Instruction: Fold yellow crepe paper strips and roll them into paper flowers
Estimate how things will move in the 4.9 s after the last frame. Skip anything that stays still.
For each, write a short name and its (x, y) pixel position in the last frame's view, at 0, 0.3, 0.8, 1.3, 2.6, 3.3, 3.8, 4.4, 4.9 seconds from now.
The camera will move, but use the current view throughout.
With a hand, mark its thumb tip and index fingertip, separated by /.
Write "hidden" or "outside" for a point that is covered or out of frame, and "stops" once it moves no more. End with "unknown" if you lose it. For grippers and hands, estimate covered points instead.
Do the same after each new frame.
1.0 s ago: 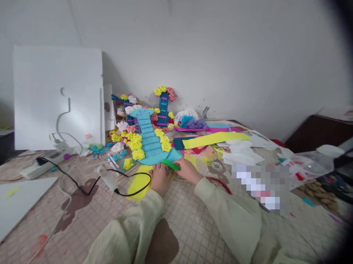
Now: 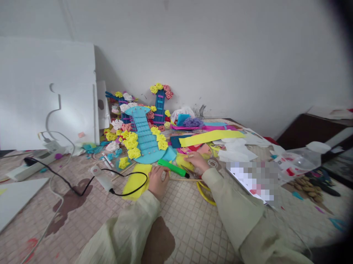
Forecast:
yellow crepe paper piece: hidden hidden (167, 171) (168, 173) (178, 189) (175, 186) (174, 184) (172, 182) (172, 175)
thin wooden stick: (191, 180) (191, 180) (191, 180) (191, 180) (191, 180) (191, 180) (203, 177) stops
left hand: (167, 173)/(170, 172) (168, 171)/(170, 168) (169, 170)/(157, 158) (170, 171)/(157, 158) (174, 180)/(176, 181) (175, 180)/(176, 184) (171, 177)/(174, 178) (168, 174)/(164, 167) (166, 170)/(165, 171)

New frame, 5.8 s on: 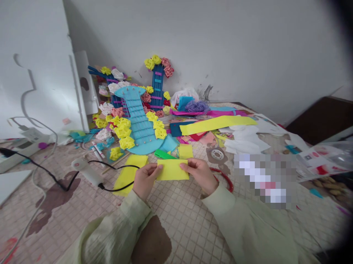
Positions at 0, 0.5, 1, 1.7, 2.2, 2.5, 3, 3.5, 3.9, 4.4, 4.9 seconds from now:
yellow crepe paper piece: (173, 170) (176, 167) (180, 166) (179, 171) (176, 164) (175, 163) (172, 164) (171, 173) (173, 177) (174, 180) (175, 182)
left hand: (164, 166)/(163, 168) (162, 165)/(161, 170) (166, 174)/(165, 158) (166, 176)/(171, 169) (161, 168)/(162, 165) (160, 168)/(161, 164) (168, 173)/(159, 165) (172, 175)/(169, 168) (175, 182)/(172, 171) (176, 185)/(173, 171) (177, 186)/(179, 176)
right hand: (181, 165)/(182, 169) (185, 162)/(183, 165) (185, 161)/(187, 168) (186, 162)/(183, 157) (188, 163)/(183, 163) (187, 166)/(182, 162) (184, 165)/(184, 166) (179, 171)/(182, 169) (179, 170)/(179, 160) stops

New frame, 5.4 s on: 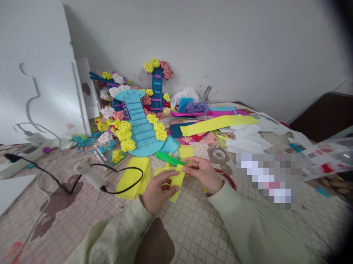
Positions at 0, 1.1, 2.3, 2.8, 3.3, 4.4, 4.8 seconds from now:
yellow crepe paper piece: (176, 183) (176, 181) (175, 177) (172, 175) (171, 174) (168, 169) (177, 183)
left hand: (178, 187)/(180, 175) (178, 187)/(179, 172) (175, 179)/(175, 168) (171, 176)/(171, 166) (170, 175)/(170, 165) (163, 172)/(165, 162) (173, 187)/(182, 178)
right hand: (183, 169)/(182, 162) (181, 171)/(182, 164) (177, 179)/(178, 168) (173, 185)/(175, 179) (173, 181)/(177, 186) (173, 183)/(178, 189) (181, 183)/(186, 189)

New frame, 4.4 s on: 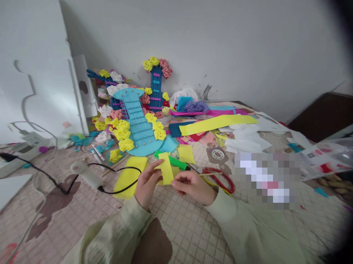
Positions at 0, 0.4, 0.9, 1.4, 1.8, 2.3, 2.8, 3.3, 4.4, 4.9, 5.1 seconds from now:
yellow crepe paper piece: (166, 169) (175, 183) (169, 177) (172, 182) (168, 196) (167, 197) (169, 194) (168, 187) (174, 192) stops
left hand: (161, 171)/(163, 161) (171, 187)/(180, 178) (170, 179)/(170, 184) (171, 178)/(175, 174) (175, 179)/(176, 173) (175, 181)/(177, 172) (180, 197)/(177, 170) (170, 179)/(172, 169) (175, 179)/(176, 181) (172, 176)/(174, 185) (173, 176)/(173, 186)
right hand: (171, 183)/(176, 189) (179, 183)/(184, 189) (172, 186)/(171, 176) (175, 177)/(174, 179) (174, 181)/(171, 184) (171, 184)/(172, 183) (173, 190)/(170, 180) (174, 180)/(176, 181) (176, 179)/(172, 174) (176, 175)/(176, 172) (177, 176)/(178, 176)

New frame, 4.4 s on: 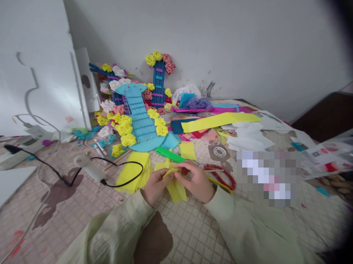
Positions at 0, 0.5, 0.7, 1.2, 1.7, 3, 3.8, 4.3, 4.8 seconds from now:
left hand: (177, 174)/(178, 177) (174, 171)/(176, 180) (175, 172)/(175, 181) (176, 173)/(177, 181) (178, 176)/(179, 182) (179, 179)/(178, 185) (178, 178)/(175, 187) (178, 178)/(176, 186) (178, 175)/(173, 174)
right hand: (178, 174)/(174, 170) (178, 170)/(178, 168) (179, 172)/(180, 171) (179, 174)/(174, 174) (176, 172)/(175, 173) (176, 171)/(175, 173) (176, 174)/(175, 177) stops

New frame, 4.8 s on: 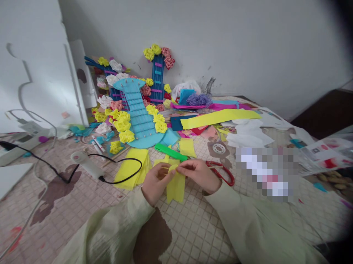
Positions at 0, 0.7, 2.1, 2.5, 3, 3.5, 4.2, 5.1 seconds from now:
yellow crepe paper piece: (176, 185) (175, 186) (177, 189) (177, 189) (178, 189) (182, 180) (176, 173) (171, 182)
right hand: (177, 170)/(175, 172) (177, 169)/(176, 171) (177, 170)/(176, 173) (177, 170)/(176, 173) (176, 171)/(175, 174) (181, 163)/(180, 166) (182, 160)/(180, 162) (177, 169)/(178, 170)

